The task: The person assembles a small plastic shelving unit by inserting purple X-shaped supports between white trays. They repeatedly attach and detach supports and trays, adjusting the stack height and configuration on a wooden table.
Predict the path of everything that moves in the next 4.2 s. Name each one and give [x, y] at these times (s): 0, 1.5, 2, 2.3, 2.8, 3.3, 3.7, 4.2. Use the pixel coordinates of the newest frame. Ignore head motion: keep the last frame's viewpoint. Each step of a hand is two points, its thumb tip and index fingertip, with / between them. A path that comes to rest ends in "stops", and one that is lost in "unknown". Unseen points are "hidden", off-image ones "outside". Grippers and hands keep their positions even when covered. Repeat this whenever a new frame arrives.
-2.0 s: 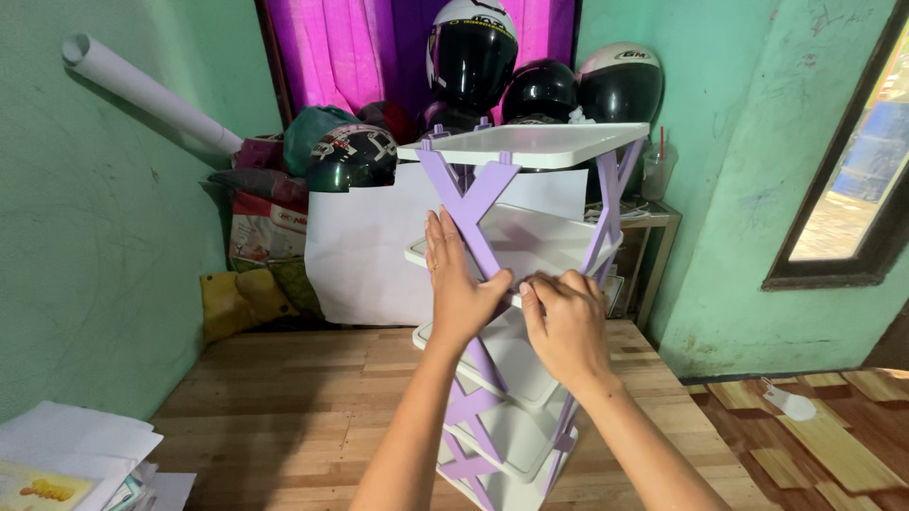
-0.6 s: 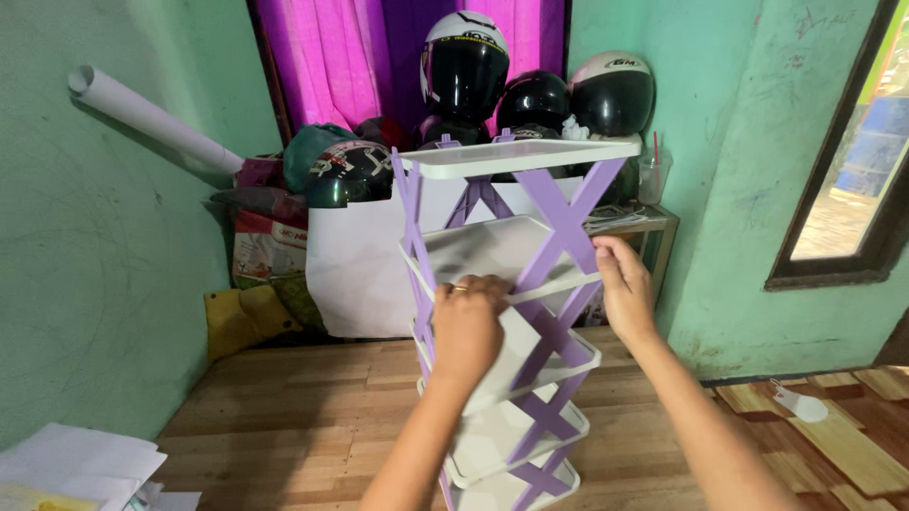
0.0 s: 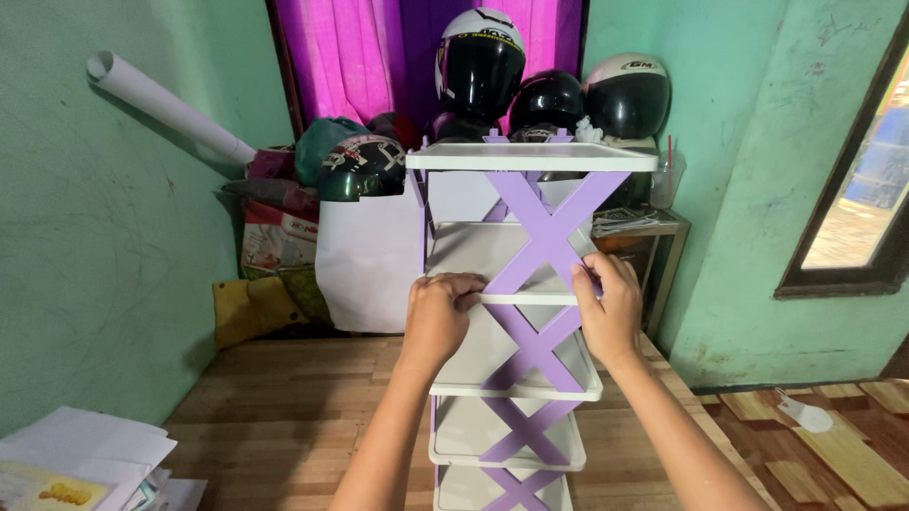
white and purple plastic shelving unit: [508, 348] [507, 337] [518, 326] stops
white square plastic tray: [528, 155] [528, 155] [521, 143] [526, 136] stops
purple X-shaped support: [548, 234] [548, 234] [546, 213] [552, 204] stops
left hand: [473, 294]/[481, 286] [487, 289]/[482, 272] [470, 176]/[494, 184] [486, 152]/[513, 164] [504, 144]/[514, 165] stops
right hand: [574, 268]/[581, 269] [578, 255]/[576, 257] [613, 160]/[575, 176] [617, 149]/[580, 174] [625, 150]/[588, 175] stops

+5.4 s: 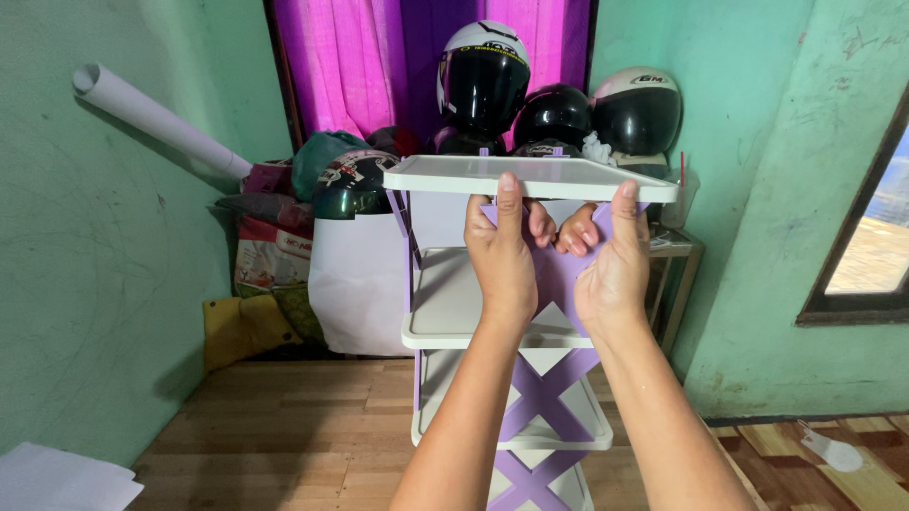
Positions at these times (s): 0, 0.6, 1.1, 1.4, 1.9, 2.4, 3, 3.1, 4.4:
white square plastic tray: [528, 176] [527, 177] [528, 176] [529, 177] [540, 198] [539, 199] [526, 206] [529, 204] [458, 206]
purple X-shaped support: [555, 274] [557, 274] [558, 274] [558, 277] [557, 278] [554, 273] [548, 268] [550, 267] [583, 260]
left hand: [504, 176]/[516, 204] [500, 177]/[514, 202] [501, 182]/[516, 205] [501, 182]/[516, 205] [502, 181]/[517, 208] [503, 182]/[520, 205] [499, 185]/[515, 205] [503, 185]/[520, 206] [355, 293]/[364, 287]
right hand: [637, 183]/[595, 198] [694, 202]/[590, 210] [697, 191]/[598, 225] [706, 196]/[599, 229] [717, 193]/[606, 241] [718, 196]/[591, 220] [677, 174]/[584, 206] [680, 175]/[593, 204] [541, 346]/[526, 261]

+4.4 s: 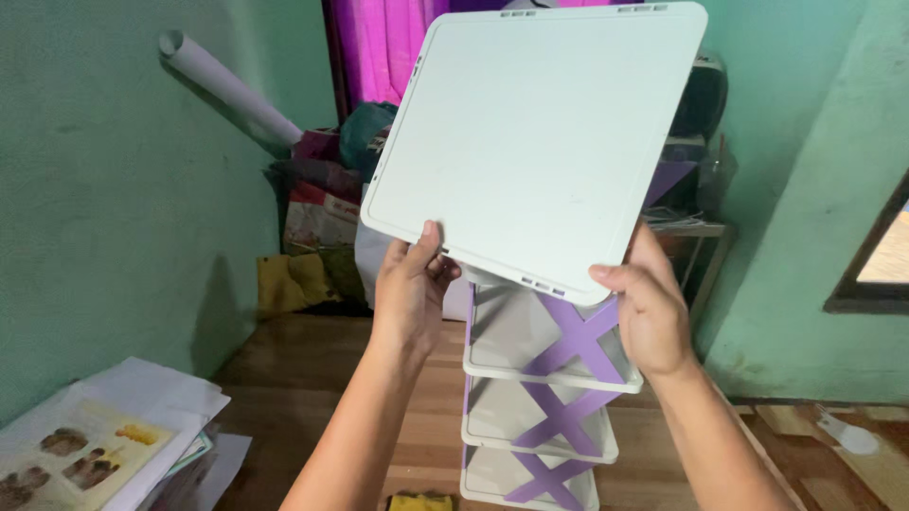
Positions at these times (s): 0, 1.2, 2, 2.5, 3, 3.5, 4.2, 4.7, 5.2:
white square plastic tray: [537, 145] [369, 388] [383, 424] [380, 422] [381, 419] [376, 412] stops
purple X-shaped support: [646, 196] [646, 196] [646, 196] [646, 196] [646, 196] [646, 196] [595, 223] [586, 222] [587, 226]
left hand: [431, 227]/[436, 225] [332, 436]/[329, 439] [356, 458]/[349, 460] [344, 463]/[342, 458] [349, 453]/[336, 456] [423, 377]/[423, 371] [577, 277]/[541, 242] [569, 258]/[543, 242] [575, 257]/[542, 247]
right hand: [606, 274]/[593, 201] [411, 439]/[424, 412] [428, 452]/[430, 448] [431, 459]/[437, 445] [427, 460]/[427, 442] [482, 410]/[474, 387] [601, 277]/[635, 244] [600, 263]/[625, 249] [596, 261]/[630, 243]

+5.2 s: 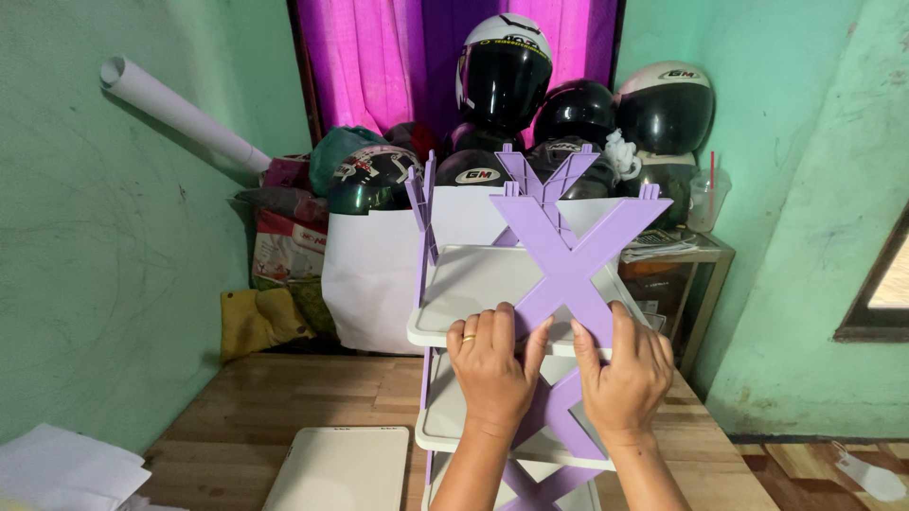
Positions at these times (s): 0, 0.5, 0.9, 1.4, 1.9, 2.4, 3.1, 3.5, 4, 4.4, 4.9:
left hand: [549, 321]/[510, 308] [550, 317]/[509, 306] [552, 316]/[508, 304] [553, 315]/[507, 304] [545, 327]/[510, 308] [543, 324]/[502, 311] [550, 321]/[506, 312] [533, 324]/[502, 327] [519, 324]/[501, 334] [514, 326]/[503, 338] [509, 323]/[504, 333]
right hand: [575, 324]/[614, 302] [573, 321]/[613, 302] [572, 320]/[612, 302] [571, 319]/[612, 304] [580, 321]/[611, 305] [576, 327]/[610, 309] [574, 325]/[612, 312] [575, 325]/[608, 309] [524, 359]/[546, 327] [522, 339]/[529, 338] [521, 333]/[524, 340]

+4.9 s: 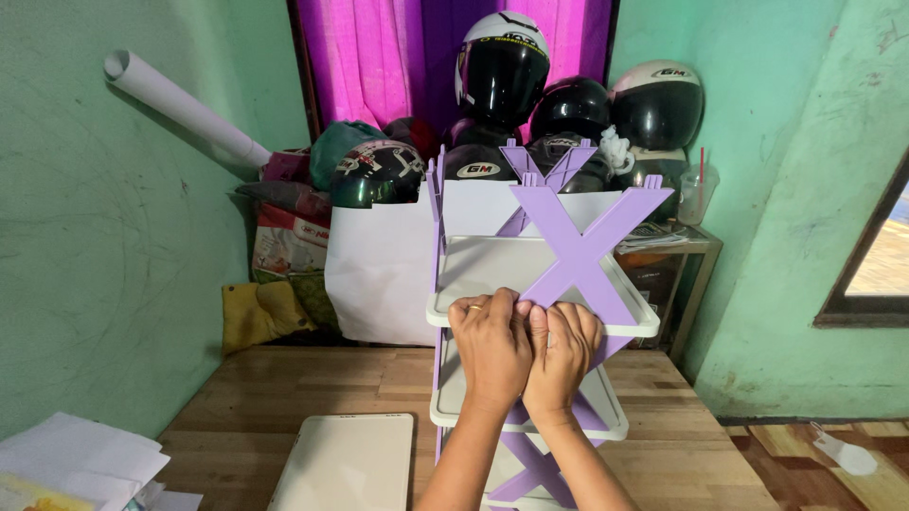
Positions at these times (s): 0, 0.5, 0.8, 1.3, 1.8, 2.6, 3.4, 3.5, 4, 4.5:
purple X-shaped support: [578, 258] [579, 257] [578, 257] [581, 256] [589, 255] [591, 253] [577, 247] [577, 245] [571, 241] [574, 250]
left hand: [523, 298]/[518, 307] [522, 298]/[519, 310] [521, 297]/[518, 310] [520, 297]/[518, 310] [525, 290]/[520, 306] [593, 324]/[581, 286] [626, 305]/[622, 280] [624, 303]/[618, 280] [623, 299]/[622, 276] [551, 311]/[519, 288]
right hand: [533, 308]/[535, 315] [536, 305]/[533, 316] [535, 305]/[534, 318] [537, 304]/[536, 318] [538, 301]/[538, 317] [606, 323]/[630, 288] [605, 328]/[615, 308] [606, 327]/[615, 305] [606, 309]/[618, 292] [592, 304]/[621, 289]

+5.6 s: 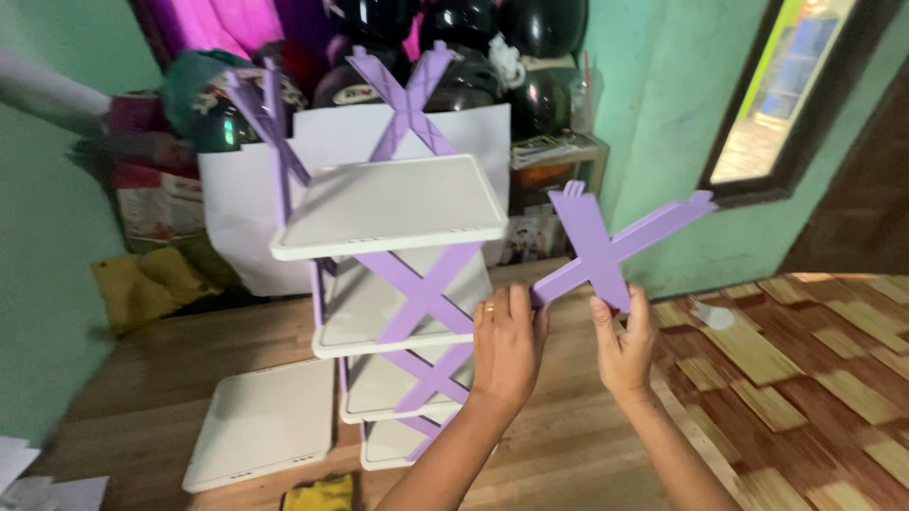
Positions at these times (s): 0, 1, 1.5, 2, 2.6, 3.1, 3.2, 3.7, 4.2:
white and purple plastic shelving unit: [398, 298] [398, 298] [398, 298] [398, 298] [398, 298] [398, 298] [398, 298] [416, 296] [414, 302]
purple X-shaped support: [598, 258] [558, 380] [555, 390] [559, 398] [563, 398] [547, 418] stops
left hand: [543, 310]/[526, 299] [553, 429]/[531, 405] [554, 436]/[533, 425] [554, 447]/[534, 425] [564, 418]/[560, 406] [502, 363]/[496, 344] [462, 341]/[451, 318] [327, 266]/[302, 235] [355, 297]/[329, 248]
right hand: [594, 299]/[608, 290] [583, 419]/[591, 400] [588, 429]/[589, 414] [591, 437]/[592, 428] [578, 417]/[582, 400] [564, 369]/[561, 343] [549, 355]/[549, 329] [421, 318]/[423, 253] [417, 290]/[440, 242]

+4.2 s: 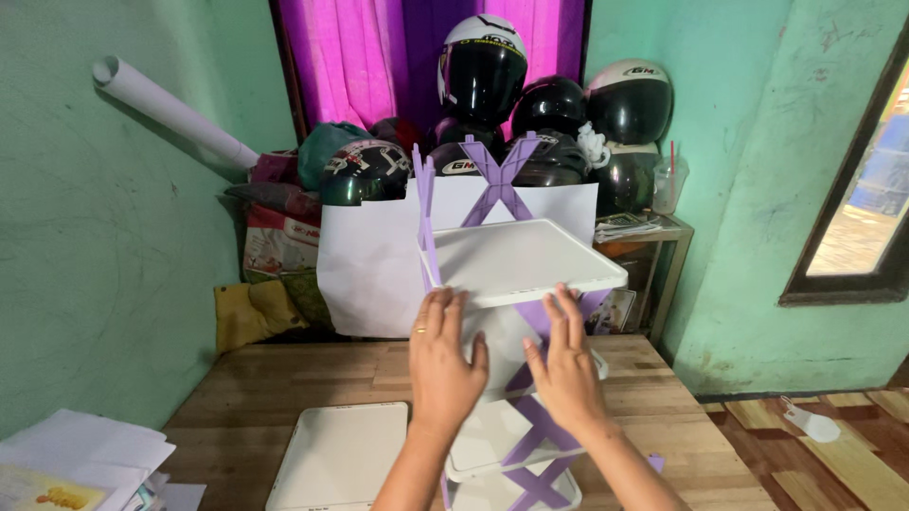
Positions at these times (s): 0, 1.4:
left hand: [476, 336]/[461, 291] [463, 301]/[433, 265]
right hand: [526, 337]/[550, 295] [541, 311]/[544, 292]

